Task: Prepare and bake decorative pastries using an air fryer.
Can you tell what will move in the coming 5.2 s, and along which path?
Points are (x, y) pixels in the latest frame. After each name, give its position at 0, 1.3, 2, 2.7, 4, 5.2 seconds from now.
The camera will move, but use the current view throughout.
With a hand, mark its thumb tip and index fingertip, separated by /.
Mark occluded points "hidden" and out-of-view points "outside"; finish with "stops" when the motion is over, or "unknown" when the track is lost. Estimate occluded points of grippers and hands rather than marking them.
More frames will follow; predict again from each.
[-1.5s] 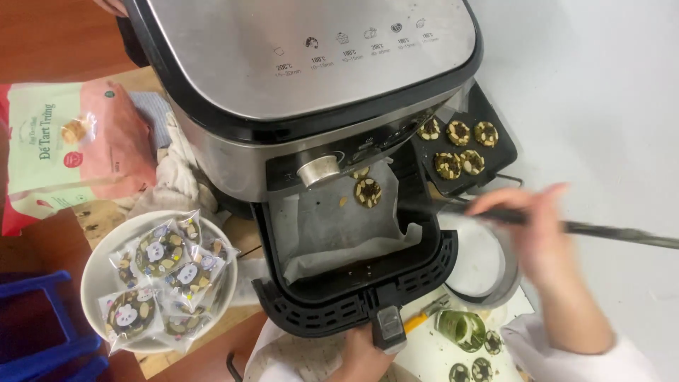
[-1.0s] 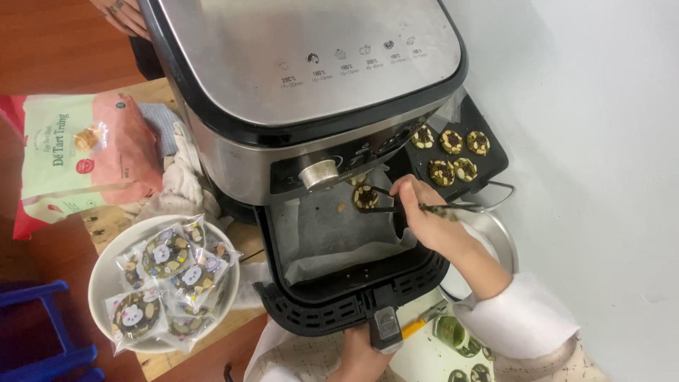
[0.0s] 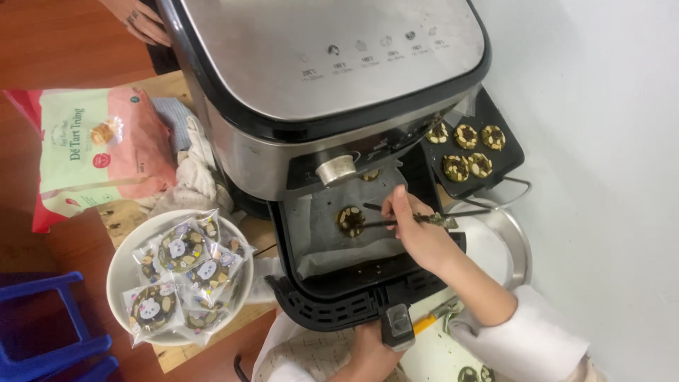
black chopsticks: (424, 219) (396, 221) (391, 219) (393, 226) (530, 151) (388, 230)
black air fryer basket: (366, 249) (367, 253) (369, 255) (369, 254) (353, 261) (373, 253)
green almond-topped pastry: (350, 221) (317, 247) (312, 247) (312, 251) (472, 120) (473, 124)
right hand: (399, 192)/(387, 218) (409, 183)/(376, 228) (407, 178)/(378, 222) (385, 197)/(360, 239) (535, 142)/(517, 135) (370, 205)/(357, 220)

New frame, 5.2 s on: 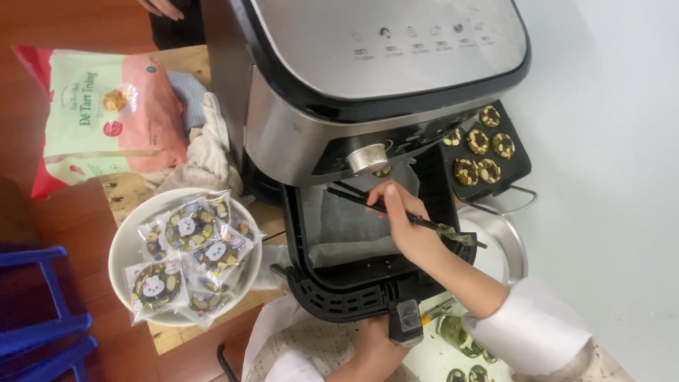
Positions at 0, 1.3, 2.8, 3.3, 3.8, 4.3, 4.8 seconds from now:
black chopsticks: (403, 214) (382, 211) (401, 194) (412, 193) (413, 199) (410, 204) (400, 205)
green almond-topped pastry: hidden (322, 200) (321, 209) (330, 210) (322, 213) (330, 219) (326, 234)
right hand: (389, 187)/(372, 203) (371, 194)/(365, 203) (418, 160)/(385, 192) (432, 158)/(398, 189) (424, 170)/(395, 200) (424, 167)/(394, 205) (413, 169)/(383, 207)

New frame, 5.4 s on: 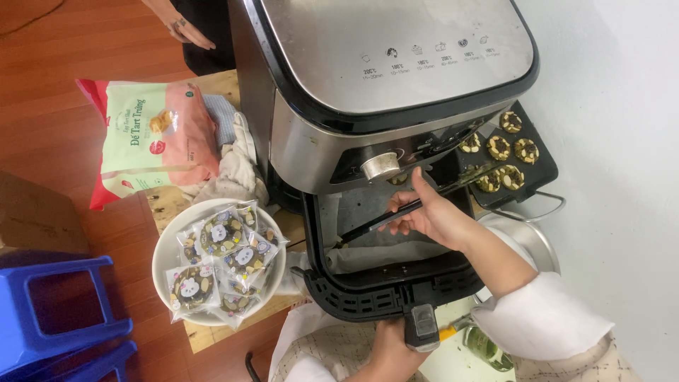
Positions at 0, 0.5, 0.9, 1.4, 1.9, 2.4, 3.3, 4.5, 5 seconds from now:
black chopsticks: (414, 205) (411, 213) (418, 229) (415, 229) (497, 218) (441, 231) (433, 225) (563, 141) (546, 128)
green almond-topped pastry: (336, 244) (338, 240) (334, 245) (336, 256) (367, 238) (367, 238) (352, 250) (504, 107) (479, 92)
left hand: (438, 335)/(427, 317) (439, 334)/(427, 315) (439, 336)/(428, 321) (445, 331)/(433, 316) (442, 325)/(433, 315) (450, 326)/(441, 321) (448, 329)/(439, 315) unknown
right hand: (420, 167)/(395, 217) (417, 176)/(395, 221) (413, 199)/(388, 232) (407, 201)/(385, 238) (511, 184)/(473, 215) (437, 201)/(411, 230) (427, 198)/(401, 236) (584, 130)/(549, 128) (558, 119)/(529, 115)

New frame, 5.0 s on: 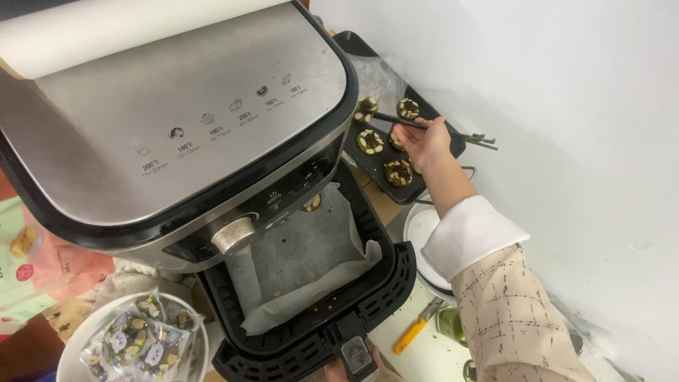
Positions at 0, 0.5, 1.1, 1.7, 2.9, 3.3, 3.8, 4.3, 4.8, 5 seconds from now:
black chopsticks: (435, 129) (433, 122) (490, 236) (323, 277) (326, 243) (321, 243) (313, 249) (383, 255) (510, 188) (464, 142)
black air fryer basket: hidden hidden (314, 279) (320, 293) (320, 283) (321, 282) (319, 284) (319, 286) (318, 282) (324, 284)
green almond-topped pastry: (366, 109) (355, 123) (346, 142) stops
green almond-topped pastry: (279, 217) (279, 217) (279, 217) (279, 217) (261, 238) (254, 244) (245, 253) (291, 257) (403, 155) (402, 119)
right hand: (443, 119)/(417, 121) (449, 103)/(412, 115) (491, 192)/(433, 221) (291, 270)/(299, 262) (320, 216)/(305, 238) (312, 219)/(295, 246) (302, 227)/(282, 252) (377, 228)/(352, 251) (496, 169)/(471, 173) (462, 138)/(445, 132)

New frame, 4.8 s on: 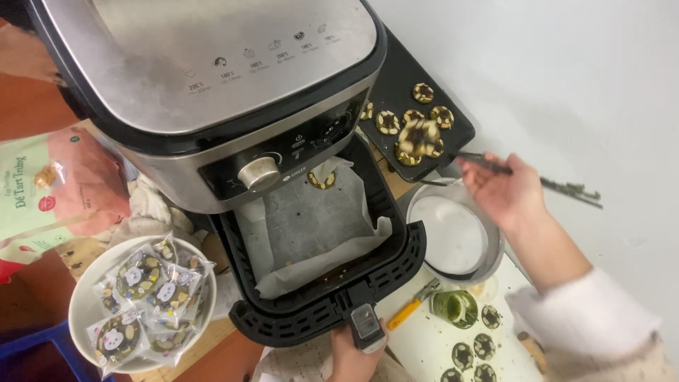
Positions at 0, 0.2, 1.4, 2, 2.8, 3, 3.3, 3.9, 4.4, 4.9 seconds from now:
black chopsticks: (525, 177) (482, 132) (377, 210) (361, 211) (351, 223) (349, 225) (343, 224) (337, 228) (313, 244) (337, 224)
black air fryer basket: (321, 255) (327, 257) (332, 260) (328, 258) (329, 258) (333, 258) (333, 260) (331, 261) (330, 260) (337, 260)
green almond-topped pastry: (419, 137) (421, 103) (381, 117) stops
green almond-topped pastry: (321, 178) (321, 178) (321, 178) (303, 197) (286, 208) (280, 214) (274, 222) (273, 222) (274, 222) (280, 227)
left hand: (384, 325)/(375, 330) (386, 326)/(376, 329) (388, 334)/(379, 321) (386, 337)/(379, 325) (386, 338)/(378, 324) (387, 341)/(379, 328) stops
right hand: (513, 157)/(487, 159) (480, 127)/(464, 120) (362, 182)/(353, 199) (354, 182)/(339, 199) (346, 196)/(328, 217) (347, 197)/(323, 220) (348, 197)/(324, 222) (345, 197)/(321, 225) (303, 219)/(299, 234) (347, 190)/(322, 220)

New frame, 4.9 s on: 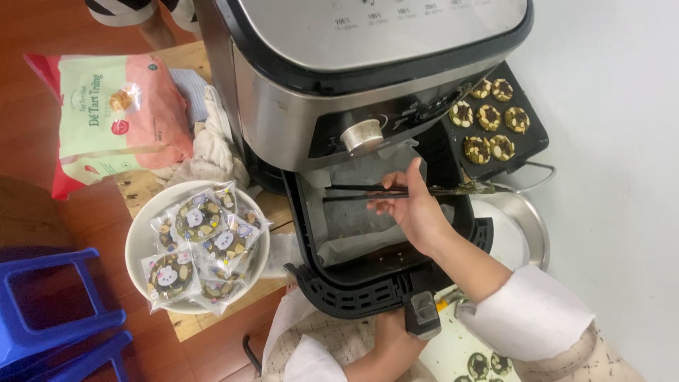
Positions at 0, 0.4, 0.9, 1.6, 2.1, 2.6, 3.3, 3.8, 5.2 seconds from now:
black chopsticks: (405, 192) (422, 197) (402, 216) (387, 230) (379, 227) (403, 193) (416, 178) (402, 196) (375, 216)
green almond-topped pastry: (326, 196) (335, 193) (331, 193) hidden hidden hidden (330, 160) hidden hidden
right hand: (421, 158)/(389, 187) (433, 164)/(400, 193) (379, 198)/(371, 206) (353, 226)/(357, 213) (347, 225)/(353, 201) (392, 162)/(371, 180) (422, 148)/(391, 169) (388, 166)/(370, 180) (339, 206)/(343, 185)

